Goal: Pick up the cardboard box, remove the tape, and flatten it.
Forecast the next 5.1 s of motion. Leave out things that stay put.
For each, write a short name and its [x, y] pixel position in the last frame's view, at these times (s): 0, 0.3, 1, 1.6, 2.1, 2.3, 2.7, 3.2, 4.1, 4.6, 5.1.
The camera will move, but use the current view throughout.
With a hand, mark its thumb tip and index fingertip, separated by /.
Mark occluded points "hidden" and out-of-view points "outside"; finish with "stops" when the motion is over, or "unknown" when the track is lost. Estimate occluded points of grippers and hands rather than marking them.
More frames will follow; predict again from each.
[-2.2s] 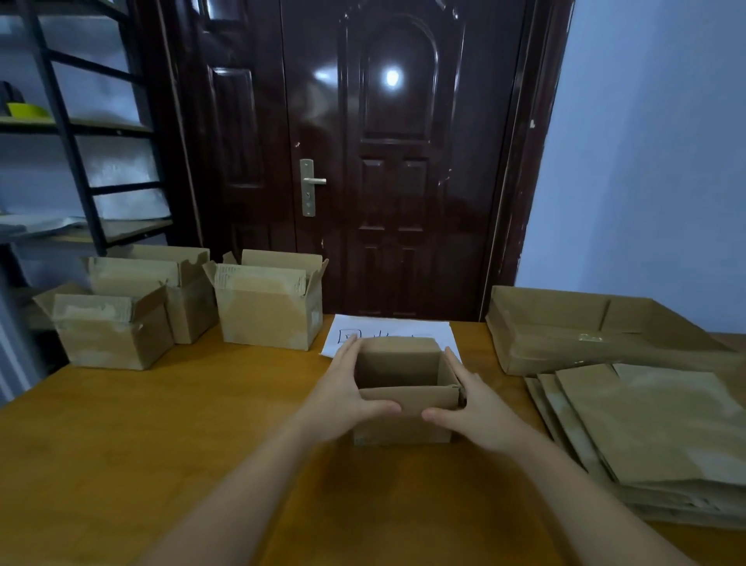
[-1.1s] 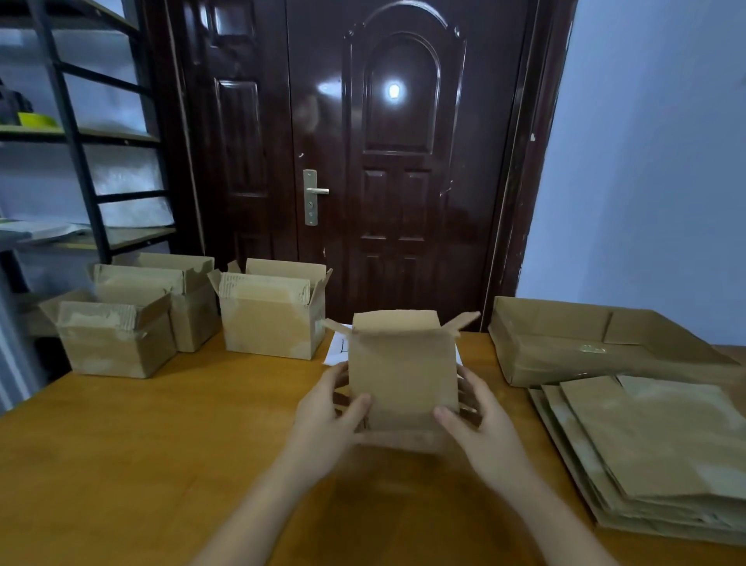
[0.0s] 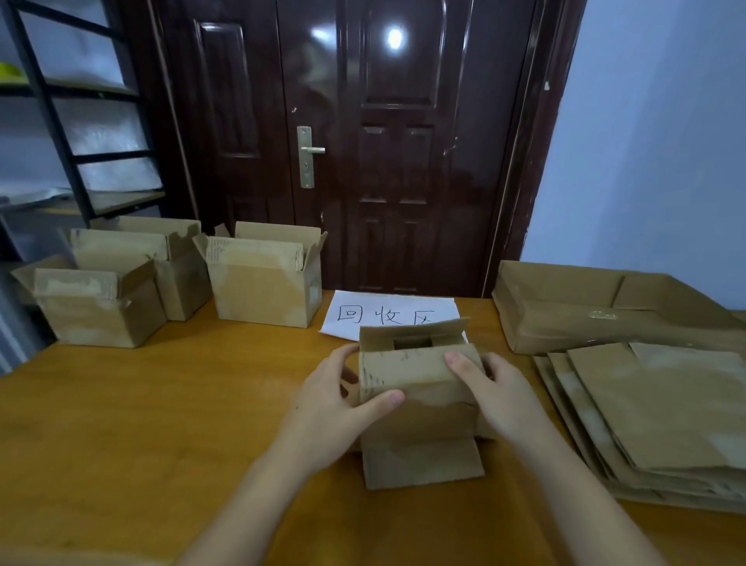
left hand: [403, 396]/[370, 337] [409, 397]/[384, 336] [407, 401]/[396, 362] [402, 394]/[392, 346] [390, 383]/[382, 327] [383, 375]/[392, 358] [406, 356]/[385, 314] [434, 375]/[382, 324] [399, 352]/[377, 305] [331, 365]/[358, 331] [415, 365]/[409, 337]
right hand: [449, 350]/[457, 362] [442, 365]/[454, 371] [456, 359]/[434, 351] [434, 397]/[448, 340] [441, 377]/[455, 330] [448, 393]/[446, 376] [457, 411]/[444, 390] [430, 401]/[430, 365] [456, 393]/[461, 345] [455, 395]/[462, 343] [464, 368]/[490, 334]

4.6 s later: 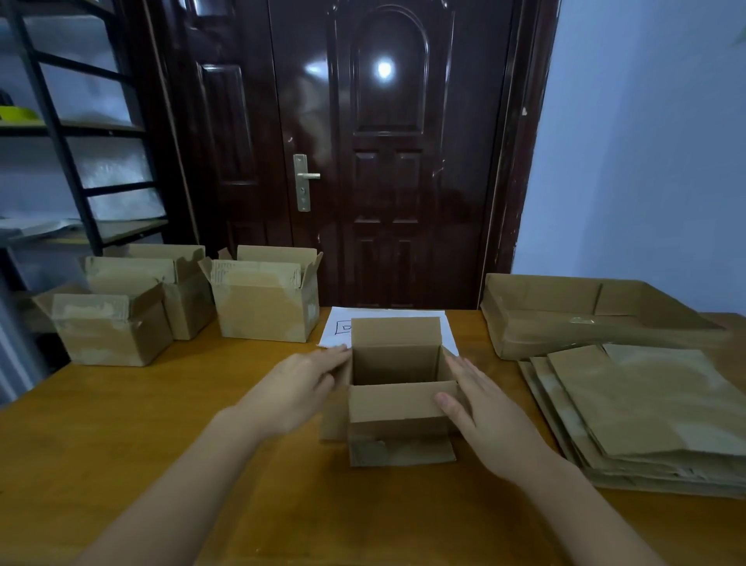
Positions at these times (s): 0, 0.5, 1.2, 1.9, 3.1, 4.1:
small cardboard box: [399, 397] [403, 400] [462, 424] [416, 414] [389, 438] [560, 350]
left hand: [327, 373]/[352, 341] [402, 367]/[398, 344] [443, 373]/[444, 356] [396, 389]/[359, 340] [355, 441]/[347, 402] [521, 366]/[491, 328]
right hand: [440, 394]/[446, 349] [447, 370]/[472, 340] [485, 361]/[463, 336] [438, 392]/[444, 355] [421, 448]/[430, 445] [587, 366]/[607, 330]

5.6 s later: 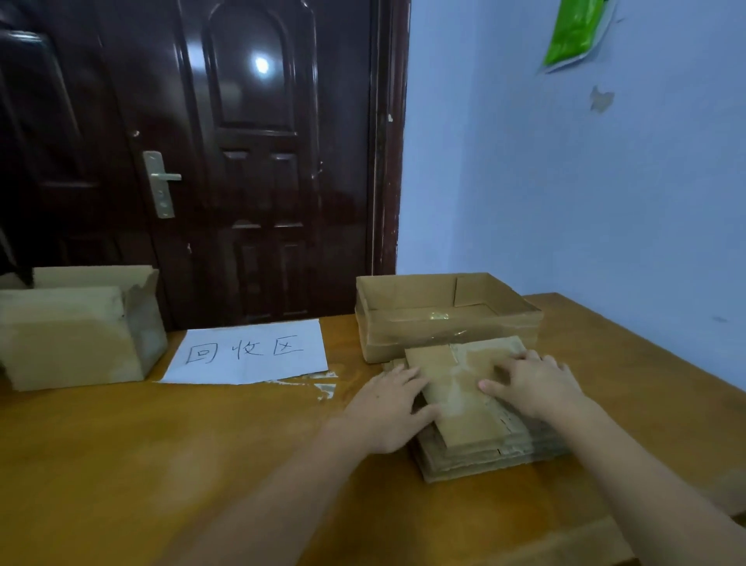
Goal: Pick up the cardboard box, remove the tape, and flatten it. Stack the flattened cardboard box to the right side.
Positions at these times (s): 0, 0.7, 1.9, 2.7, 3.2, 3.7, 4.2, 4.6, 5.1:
small cardboard box: [472, 391] hidden [460, 382] stops
taped cardboard box with notched flaps: [79, 331] [79, 331] [84, 429] [230, 420] [231, 421] [227, 423] [232, 423] [237, 429] [225, 398]
left hand: [440, 403]/[430, 367] [71, 386]/[61, 344] [48, 398]/[48, 356] [170, 327]/[189, 319] [123, 359]/[165, 366] [175, 467]/[164, 349] [182, 463]/[187, 343] [200, 440]/[186, 362] [142, 419]/[88, 349]
right hand: [479, 381]/[497, 367] [123, 366]/[122, 323] [138, 388]/[124, 380] [276, 318]/[274, 326] [312, 335]/[303, 341] [268, 443]/[281, 347] [267, 442]/[268, 334] [264, 425]/[276, 343] [285, 390]/[345, 308]

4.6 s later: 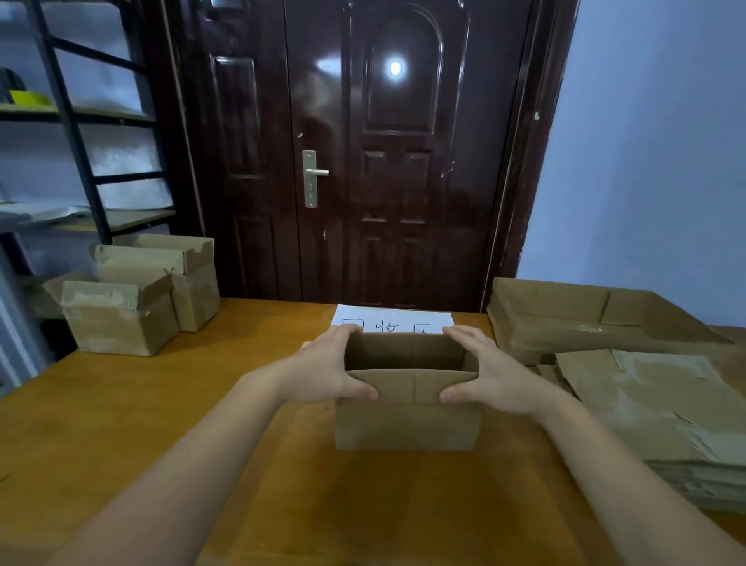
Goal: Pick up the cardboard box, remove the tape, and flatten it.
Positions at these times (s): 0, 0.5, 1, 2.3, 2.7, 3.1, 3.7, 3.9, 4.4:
taped cardboard box with notched flaps: [408, 394] [404, 365] [405, 363] [425, 414] [409, 412] [420, 409] stops
left hand: [382, 395]/[363, 329] [351, 366]/[305, 305] [375, 424]/[345, 356] [368, 407]/[371, 364] [392, 419]/[397, 386] [418, 434]/[410, 386] [419, 434]/[407, 387] [417, 428]/[408, 381] [424, 437]/[413, 386]
right hand: [435, 396]/[439, 326] [466, 368]/[518, 304] [443, 420]/[459, 360] [480, 361]/[483, 348] [424, 374]/[422, 348] [431, 449]/[429, 391] [434, 435]/[431, 391] [432, 432]/[431, 386] [431, 423]/[430, 394]

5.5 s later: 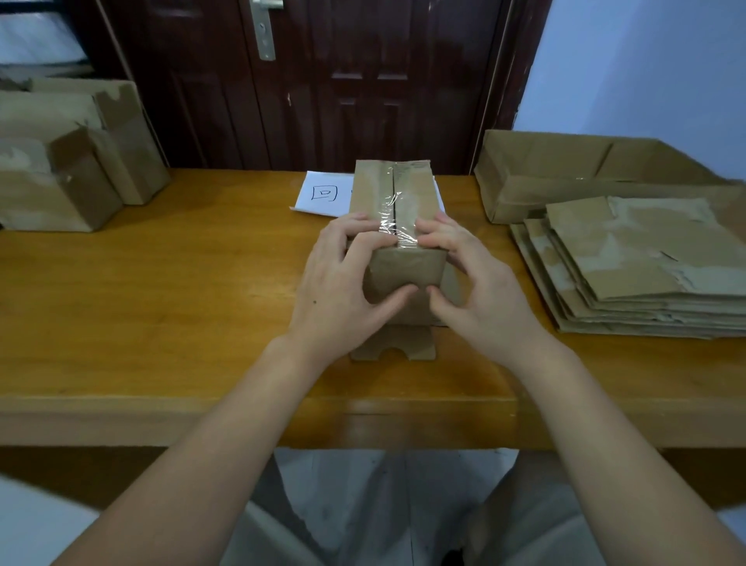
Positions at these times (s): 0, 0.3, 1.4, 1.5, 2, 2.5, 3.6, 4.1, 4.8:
left hand: [412, 286]/[388, 239] [417, 279]/[392, 239] [417, 281]/[387, 239] [415, 281]/[386, 239] [416, 280]/[385, 239] [389, 285]/[384, 234] [411, 280]/[393, 240] [421, 285]/[389, 237] [416, 281]/[388, 238]

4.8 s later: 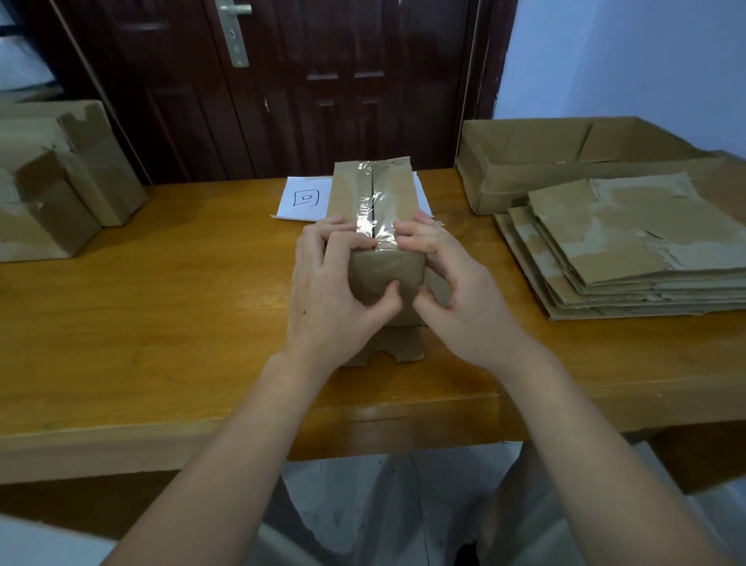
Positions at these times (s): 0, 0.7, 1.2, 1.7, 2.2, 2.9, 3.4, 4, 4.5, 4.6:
left hand: [399, 282]/[367, 241] [402, 284]/[366, 242] [394, 282]/[365, 244] [389, 286]/[363, 244] [392, 291]/[367, 241] [377, 286]/[365, 235] [372, 276]/[365, 235] [406, 293]/[360, 233] [403, 282]/[352, 228] [399, 279]/[350, 229]
right hand: [416, 290]/[398, 243] [416, 289]/[399, 240] [415, 291]/[398, 242] [414, 290]/[398, 242] [404, 284]/[388, 278] [402, 272]/[393, 276] [394, 279]/[385, 275] [384, 267]/[383, 259] [369, 243]/[355, 232] [369, 249]/[358, 244]

